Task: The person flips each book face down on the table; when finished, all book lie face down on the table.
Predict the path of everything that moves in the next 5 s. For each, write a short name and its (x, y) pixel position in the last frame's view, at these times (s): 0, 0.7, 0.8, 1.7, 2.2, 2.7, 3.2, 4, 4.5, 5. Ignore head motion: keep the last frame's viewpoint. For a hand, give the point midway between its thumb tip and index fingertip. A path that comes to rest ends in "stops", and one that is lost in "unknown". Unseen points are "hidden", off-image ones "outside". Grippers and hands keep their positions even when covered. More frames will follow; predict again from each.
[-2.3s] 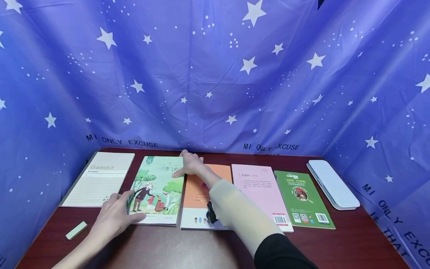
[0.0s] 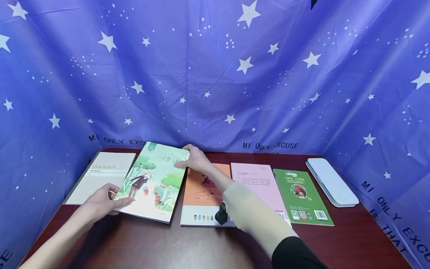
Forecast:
light green illustrated book: (154, 179) (172, 172) (174, 171) (205, 165) (217, 163) (218, 162) (219, 160) stops
left hand: (128, 198) (144, 183) (147, 179) (165, 157) (176, 156) (176, 156) (177, 155) (176, 152) stops
right hand: (180, 158) (206, 154) (210, 154) (246, 160) (263, 160) (265, 162) (265, 162) (266, 160) (267, 157) (268, 156)

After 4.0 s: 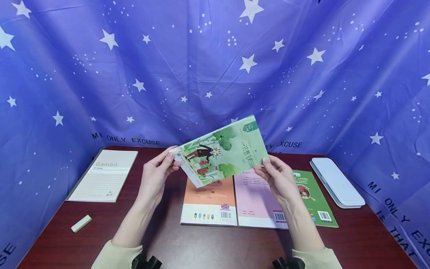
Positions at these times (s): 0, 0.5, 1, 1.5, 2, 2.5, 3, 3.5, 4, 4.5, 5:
left hand: (176, 150) (176, 150) (175, 150) (176, 149) (177, 151) (178, 152) (179, 153) (176, 152) (178, 154) (181, 156) (182, 156)

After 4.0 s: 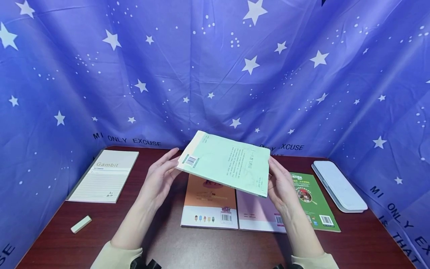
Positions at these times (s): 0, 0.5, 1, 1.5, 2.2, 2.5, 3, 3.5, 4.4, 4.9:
light green illustrated book: (225, 162) (224, 162) (223, 163) (223, 163) (220, 163) (219, 164) (217, 165) (210, 166) (190, 170) (174, 170)
left hand: (180, 156) (182, 157) (183, 158) (184, 161) (183, 159) (182, 157) (179, 161) (174, 159) (153, 172) (141, 177)
right hand: (271, 156) (264, 159) (261, 162) (261, 160) (259, 162) (257, 164) (257, 166) (253, 164) (229, 154) (213, 149)

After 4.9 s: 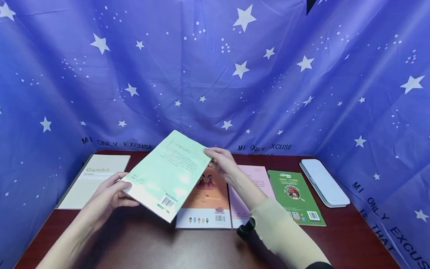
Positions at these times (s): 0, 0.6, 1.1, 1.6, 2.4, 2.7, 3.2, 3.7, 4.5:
light green illustrated book: (167, 173) (154, 180) (148, 187) (149, 188) (150, 191) stops
left hand: (135, 182) (128, 190) (123, 203) (123, 206) (124, 210) (125, 210) (125, 210) (125, 211) (127, 190)
right hand: (206, 152) (183, 158) (176, 165) (173, 167) (173, 170) (173, 170) (173, 170) (174, 169) (204, 162)

